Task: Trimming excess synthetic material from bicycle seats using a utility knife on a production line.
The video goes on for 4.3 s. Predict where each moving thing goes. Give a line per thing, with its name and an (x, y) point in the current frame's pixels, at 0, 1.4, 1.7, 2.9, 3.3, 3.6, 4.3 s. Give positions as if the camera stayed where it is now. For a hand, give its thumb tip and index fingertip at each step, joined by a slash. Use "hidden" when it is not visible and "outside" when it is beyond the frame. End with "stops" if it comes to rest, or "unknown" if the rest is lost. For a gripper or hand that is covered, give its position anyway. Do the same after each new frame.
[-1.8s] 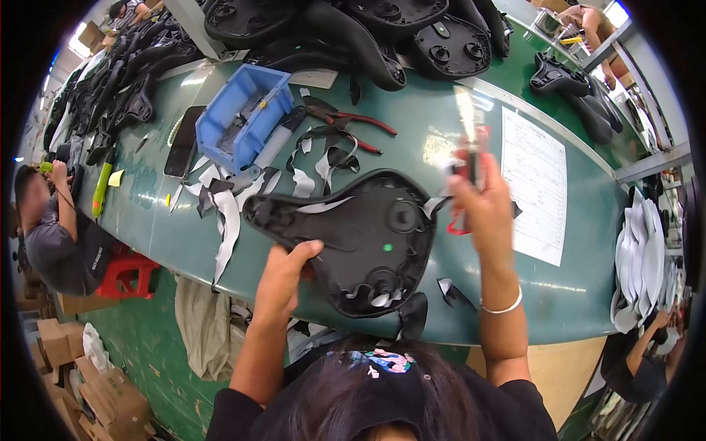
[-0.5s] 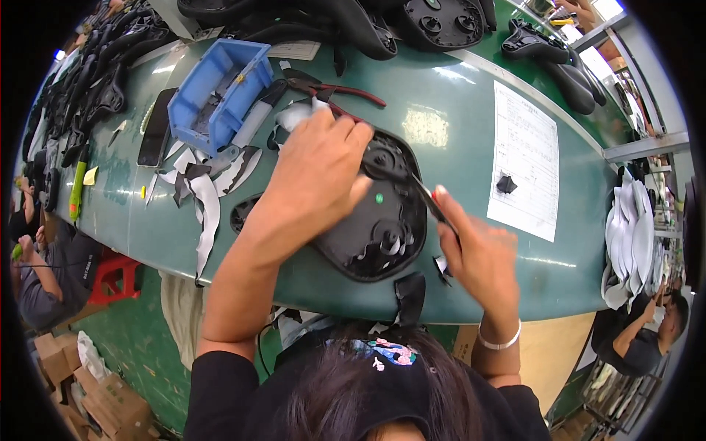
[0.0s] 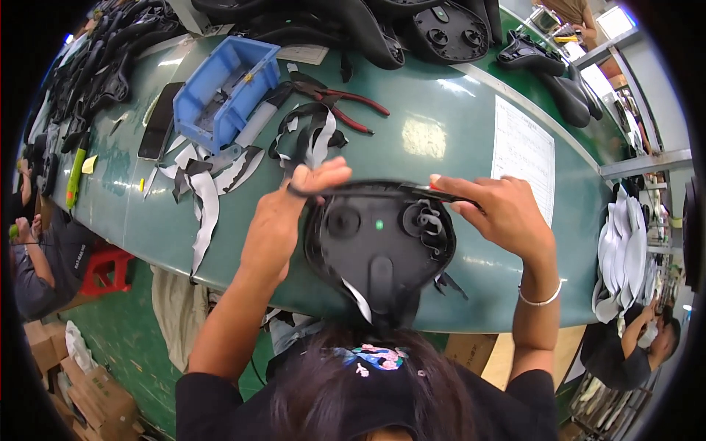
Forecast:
red utility knife: (439, 193) (503, 212) (555, 106) (484, 222) (449, 242) (445, 290) (465, 217)
black bicycle seat: (378, 245) (379, 257) outside hidden hidden hidden hidden
black bicycle seat: hidden hidden hidden (347, 220) (352, 213) (345, 239) (346, 240)
left hand: (301, 161)/(334, 176) (391, 207)/(361, 194) (460, 43)/(451, 41) (348, 155)/(348, 142) (375, 156)/(360, 158) (326, 181)/(317, 178) (406, 219)/(393, 200)
right hand: (460, 204)/(441, 178) (486, 226)/(503, 203) (540, 101)/(548, 95) (476, 240)/(491, 204) (453, 267)/(438, 234) (432, 306)/(459, 264) (448, 236)/(476, 184)

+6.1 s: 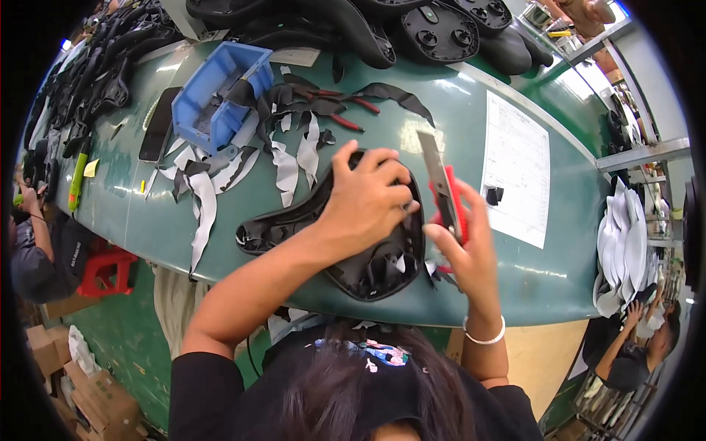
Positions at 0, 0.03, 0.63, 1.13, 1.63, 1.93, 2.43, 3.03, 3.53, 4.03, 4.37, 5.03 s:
red utility knife: (448, 201) (458, 206) (459, 208) (444, 244) (437, 300) (534, 204) (517, 61) (435, 273) (465, 201) (468, 258) (498, 175) (443, 229)
black bicycle seat: (355, 234) (355, 231) (377, 234) (362, 254) (357, 255) (357, 230) hidden hidden hidden hidden hidden hidden
black bicycle seat: (506, 52) (506, 52) (506, 52) (506, 52) (506, 52) (506, 52) (503, 44) (430, 163) (372, 186) (354, 222) (352, 231) (372, 223)
long black and white trim strip: (408, 206) (406, 202) (370, 189) (370, 199) (168, 122) hidden hidden hidden hidden hidden hidden hidden
black and white trim strip: hidden hidden hidden hidden hidden hidden hidden hidden hidden hidden (440, 201) (381, 153)
left hand: (408, 207)/(401, 201) (405, 202)/(395, 201) (320, 152)/(337, 155) (365, 184)/(351, 167) (116, 88)/(141, 74) (363, 172)/(356, 169) (448, 119)/(441, 114) (405, 107)/(406, 115) (394, 136)/(390, 134) (330, 172)/(326, 157) (298, 207)/(261, 184) (400, 154)/(401, 173)
right hand: (438, 224)/(452, 190) (443, 226)/(461, 189) (472, 225)/(459, 194) (455, 268)/(447, 227) (432, 322)/(451, 288) (517, 214)/(527, 206) (513, 59)/(514, 53) (445, 266)/(443, 248) (466, 219)/(447, 186) (441, 273)/(472, 235) (468, 193)/(476, 166) (449, 259)/(449, 221)

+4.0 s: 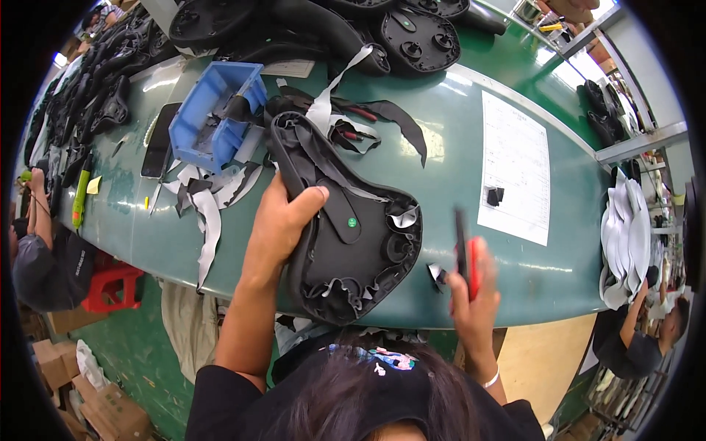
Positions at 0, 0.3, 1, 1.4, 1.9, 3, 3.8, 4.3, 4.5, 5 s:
red utility knife: (468, 262) (494, 175) (442, 234) (442, 230) (459, 237) (458, 213) (451, 274) (447, 211) (554, 128) (450, 4)
black bicycle seat: (351, 234) (350, 243) (366, 236) (366, 238) (363, 247) (380, 222) (377, 254) (358, 251) (394, 34) outside
black and white trim strip: hidden (437, 206) (373, 164) hidden hidden hidden hidden hidden hidden hidden
left hand: (323, 186)/(320, 171) (295, 222)/(258, 201) (391, 163)/(395, 182) (365, 164)/(344, 157) (362, 186)/(341, 186) (334, 150)/(342, 155) (407, 98)/(391, 139) (360, 197)/(346, 195) outside/(355, 16) (362, 30)/(307, 13)
right hand: (441, 279)/(471, 239) (465, 197)/(471, 167) (450, 264)/(447, 226) (455, 260)/(451, 223) (445, 252)/(472, 209) (472, 236)/(464, 202) (452, 306)/(452, 269) (424, 237)/(440, 202) (532, 126)/(539, 123) outside

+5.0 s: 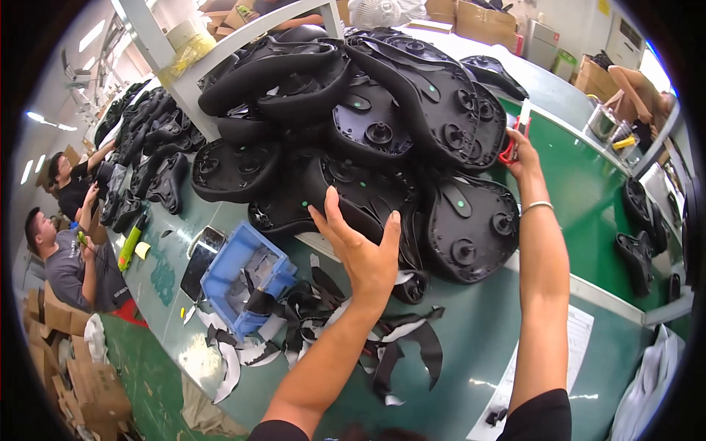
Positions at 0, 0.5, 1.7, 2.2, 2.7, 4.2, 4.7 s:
red utility knife: (515, 137) (631, 256) outside outside (486, 425) (410, 419) outside
black bicycle seat: hidden (587, 244) (350, 410) (345, 420) (351, 421) (364, 418) (366, 423)
black and white trim strip: hidden hidden hidden hidden outside (363, 386) (363, 386)
left hand: (400, 217)/(337, 189) (432, 198)/(374, 155) (371, 387)/(374, 364) (333, 392)/(332, 378) (308, 403)/(274, 377) (360, 388)/(346, 377) (412, 432)/(409, 427)
right hand: (508, 126)/(508, 121) (614, 257)/(623, 236) outside/(448, 437) outside (460, 433)/(482, 413) (402, 431)/(415, 412) outside/(449, 429)

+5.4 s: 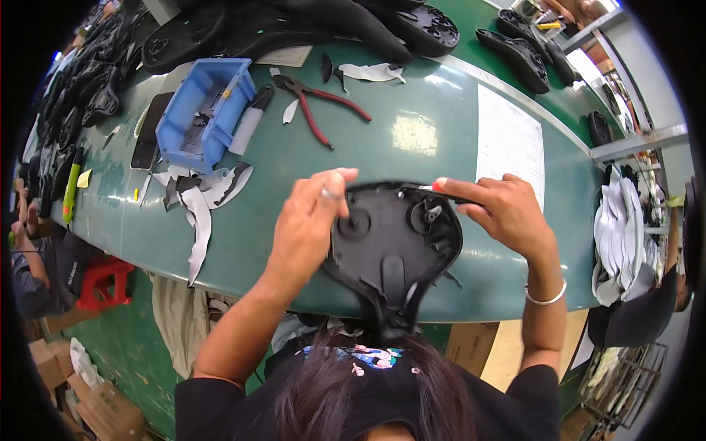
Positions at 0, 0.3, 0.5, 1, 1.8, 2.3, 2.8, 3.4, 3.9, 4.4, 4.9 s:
red utility knife: (447, 192) (455, 231) (466, 253) (444, 297) (528, 79) (533, 38) (493, 14) (487, 200) (474, 222) (455, 181) (450, 217)
black bicycle seat: (392, 243) (382, 251) (381, 256) (362, 272) hidden hidden hidden hidden hidden hidden hidden
black bicycle seat: hidden hidden hidden hidden (494, 46) (454, 30) stops
black bicycle seat: hidden hidden hidden hidden outside outside outside (445, 106) (395, 152) (387, 148) (385, 148)
long black and white trim strip: (333, 194) (258, 194) (359, 183) outside hidden hidden hidden hidden hidden hidden hidden
left hand: (340, 175)/(353, 179) (94, 133)/(107, 177) (328, 199)/(315, 159) (143, 21)/(152, 9) (402, 76)/(403, 82) (460, 139)/(453, 137) (463, 142)/(459, 139) (370, 109)/(373, 115) (429, 171)/(409, 171) (423, 161)/(413, 163) (420, 157)/(416, 160)
right hand: (466, 207)/(447, 177) (475, 258)/(460, 227) (480, 279)/(474, 241) (440, 322)/(455, 288) (519, 71)/(522, 69) (517, 36)/(517, 33) (482, 8)/(485, 11) (463, 205)/(469, 180) (468, 232)/(480, 204) (458, 205)/(465, 162) (458, 239)/(455, 198)

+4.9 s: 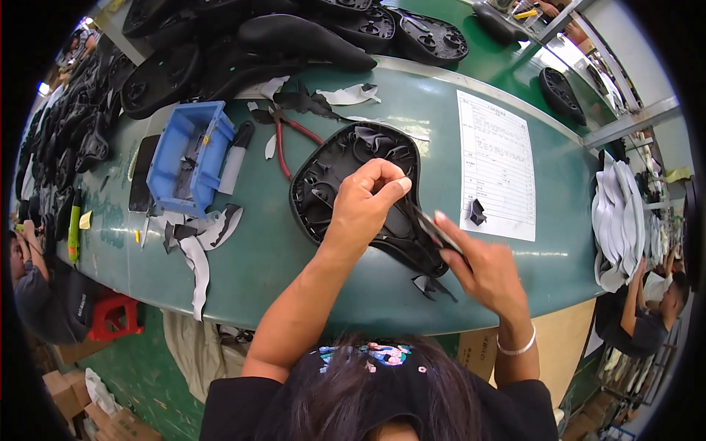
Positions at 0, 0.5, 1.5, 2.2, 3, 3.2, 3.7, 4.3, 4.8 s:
red utility knife: (441, 236) (430, 272) (419, 255) (486, 187) (413, 251) (412, 212) (416, 209) (450, 249) (433, 327)
black bicycle seat: (359, 193) (363, 202) (332, 236) (342, 251) (341, 249) (347, 232) (369, 271) (376, 277) (379, 268)
black and white trim strip: hidden hidden hidden (425, 216) (273, 161) hidden hidden hidden hidden
long black and white trim strip: hidden hidden hidden hidden hidden hidden (274, 267) (429, 202) (209, 201)
left hand: (406, 181)/(402, 184) (357, 244)/(350, 239) (315, 173)/(308, 166) (286, 236)/(244, 211) (269, 169)/(298, 174) (361, 155)/(344, 158) (251, 249)/(308, 274) (448, 216)/(423, 225) (138, 207)/(183, 193)
right hand: (451, 257)/(444, 217) (423, 285)/(424, 256) (423, 278)/(418, 237) (466, 204)/(476, 174) (417, 275)/(420, 234) (418, 241)/(418, 200) (436, 220)/(403, 198) (466, 273)/(452, 239) (432, 348)/(444, 309)

